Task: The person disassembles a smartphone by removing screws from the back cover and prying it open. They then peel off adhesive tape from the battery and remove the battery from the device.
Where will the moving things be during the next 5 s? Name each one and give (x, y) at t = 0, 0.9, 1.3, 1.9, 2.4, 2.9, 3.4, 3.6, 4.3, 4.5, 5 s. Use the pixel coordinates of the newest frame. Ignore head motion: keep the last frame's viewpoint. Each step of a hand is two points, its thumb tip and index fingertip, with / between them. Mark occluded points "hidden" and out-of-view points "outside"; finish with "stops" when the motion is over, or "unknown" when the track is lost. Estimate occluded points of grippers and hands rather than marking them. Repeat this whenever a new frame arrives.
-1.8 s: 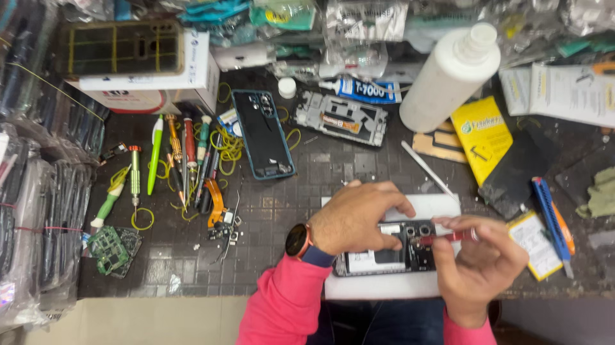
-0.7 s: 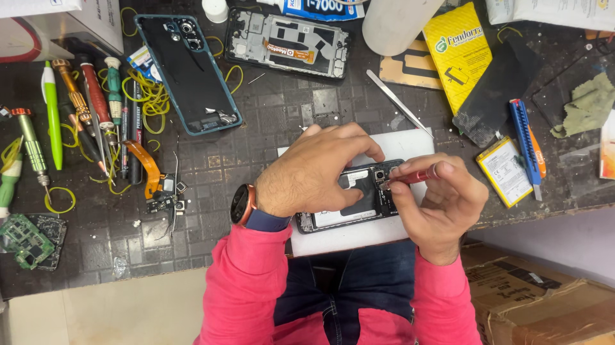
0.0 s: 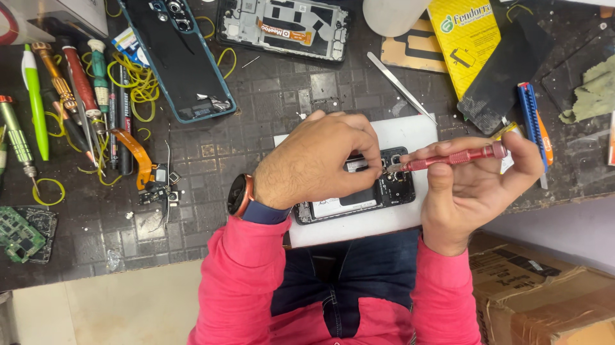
red precision screwdriver: (450, 158) (473, 162) (470, 158) (489, 155) (474, 151) (470, 152) (508, 181) (481, 197) (467, 204) (463, 202) (440, 202)
left hand: (371, 177)/(370, 170) (359, 118)/(358, 113) (338, 113)/(341, 107) (334, 96)/(336, 82) (333, 142)/(320, 118) (324, 235)/(282, 174) (376, 227)/(359, 173) (373, 222)/(359, 175) (367, 218)/(357, 176) stops
right hand: (435, 161)/(502, 145) (462, 152)/(524, 148) (464, 150)/(522, 140) (487, 151)/(557, 141) (469, 147)/(529, 138) (470, 145)/(522, 136) (493, 177)/(581, 176) (467, 189)/(545, 182) (451, 195)/(517, 196) (440, 199)/(502, 193) (432, 197)/(454, 189)

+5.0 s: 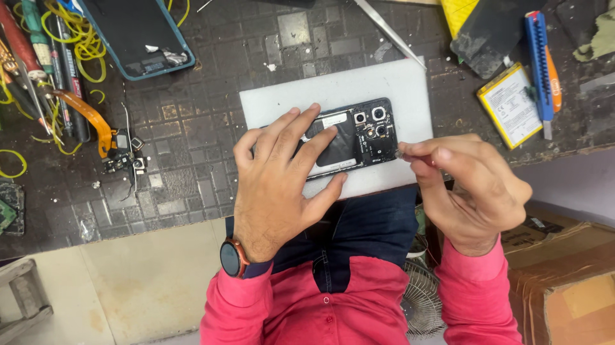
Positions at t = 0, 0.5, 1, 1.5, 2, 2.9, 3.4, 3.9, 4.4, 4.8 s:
red precision screwdriver: (428, 159) (423, 160) (422, 158) (419, 158) (433, 161) (437, 167) (423, 164) (411, 160) (480, 149) (403, 162)
right hand: (419, 152)/(445, 144) (420, 157)/(447, 148) (424, 151)/(441, 142) (425, 164)/(448, 153) (426, 172)/(437, 139) (435, 178)/(457, 139) (429, 173)/(434, 146) (430, 175)/(429, 149) (458, 161)/(458, 131) (397, 163)/(399, 157)

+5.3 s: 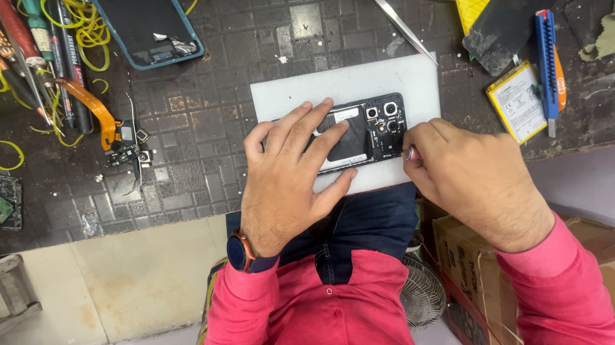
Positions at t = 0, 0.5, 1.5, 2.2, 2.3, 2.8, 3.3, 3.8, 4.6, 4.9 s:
red precision screwdriver: (412, 152) (429, 138) (421, 147) (501, 121) (482, 129) (475, 132) (478, 157) (468, 158) (442, 147) (478, 129)
right hand: (409, 154)/(421, 150) (416, 144)/(423, 135) (407, 152)/(416, 145) (505, 118)/(527, 102) (473, 118)/(518, 101) (459, 121)/(515, 99) (448, 147)/(520, 136) (441, 155)/(469, 134) (437, 155)/(460, 136) (466, 129)/(496, 97)

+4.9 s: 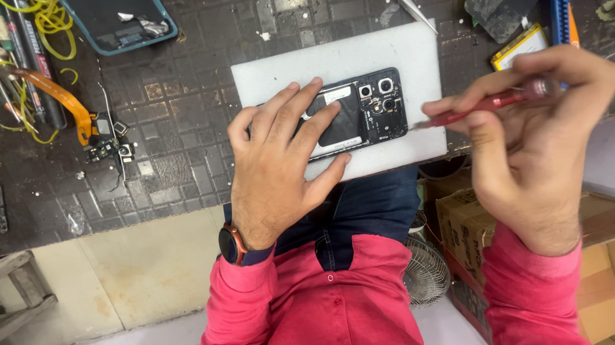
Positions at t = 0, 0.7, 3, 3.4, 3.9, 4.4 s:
red precision screwdriver: (485, 105) (405, 134) hidden (413, 92) (423, 90) (515, 78)
left hand: (344, 157)/(329, 108) (344, 157)/(330, 108) (340, 164)/(325, 114) (341, 173)/(321, 112) (340, 176)/(306, 104) (332, 182)/(290, 97)
right hand: (472, 107)/(507, 68) (404, 137)/(415, 129) (346, 10)/(364, 14) (392, 157)/(380, 67) (399, 151)/(392, 73) (488, 92)/(493, 58)

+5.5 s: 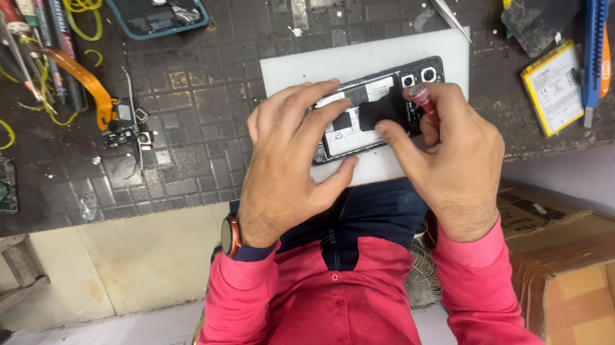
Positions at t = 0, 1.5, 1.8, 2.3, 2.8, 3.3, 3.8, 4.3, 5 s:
red precision screwdriver: (426, 103) (532, 121) (504, 123) (517, 137) (525, 140) (526, 136) stops
opened smartphone with exposed battery: (373, 111) (380, 104) (386, 98) (388, 100) (391, 100) stops
left hand: (351, 163)/(343, 103) (364, 158)/(352, 91) (389, 150)/(384, 64) (392, 146)/(388, 66) (393, 149)/(394, 57) (392, 147)/(397, 50) (393, 145)/(406, 55) stops
right hand: (383, 127)/(418, 100) (512, 142)/(524, 114) (490, 133)/(505, 117) (499, 116)/(494, 116) (499, 114)/(492, 118) (498, 116)/(491, 118) (495, 117)/(488, 121) (495, 118)/(488, 121) (497, 118)/(499, 113)

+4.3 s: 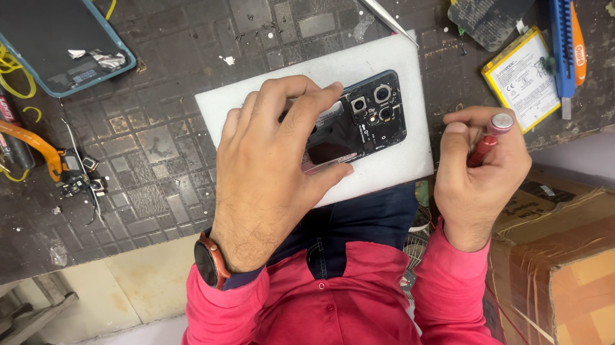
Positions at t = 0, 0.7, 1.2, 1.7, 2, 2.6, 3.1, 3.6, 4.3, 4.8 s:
red precision screwdriver: (487, 141) (486, 142) (479, 152) (395, 138) (423, 140) (442, 148) (382, 137) (367, 147) (358, 151) (349, 147)
opened smartphone with exposed battery: (332, 128) (333, 129) (334, 129) (337, 133) (335, 153) (343, 187) (327, 192) (335, 191) stops
left hand: (342, 173)/(334, 91) (342, 173)/(332, 89) (345, 174)/(340, 86) (339, 169)/(340, 92) (337, 145)/(350, 91) (320, 180)/(379, 137) (314, 180)/(362, 119) (332, 192)/(364, 112) (337, 191)/(366, 120) (336, 188)/(356, 113)
right hand: (459, 122)/(452, 126) (458, 123)/(460, 119) (395, 153)/(460, 126) (375, 134)/(392, 129) (356, 161)/(414, 126) (395, 147)/(432, 134) (350, 159)/(373, 120) (354, 163)/(368, 118) (356, 164)/(364, 117) (357, 160)/(361, 118)

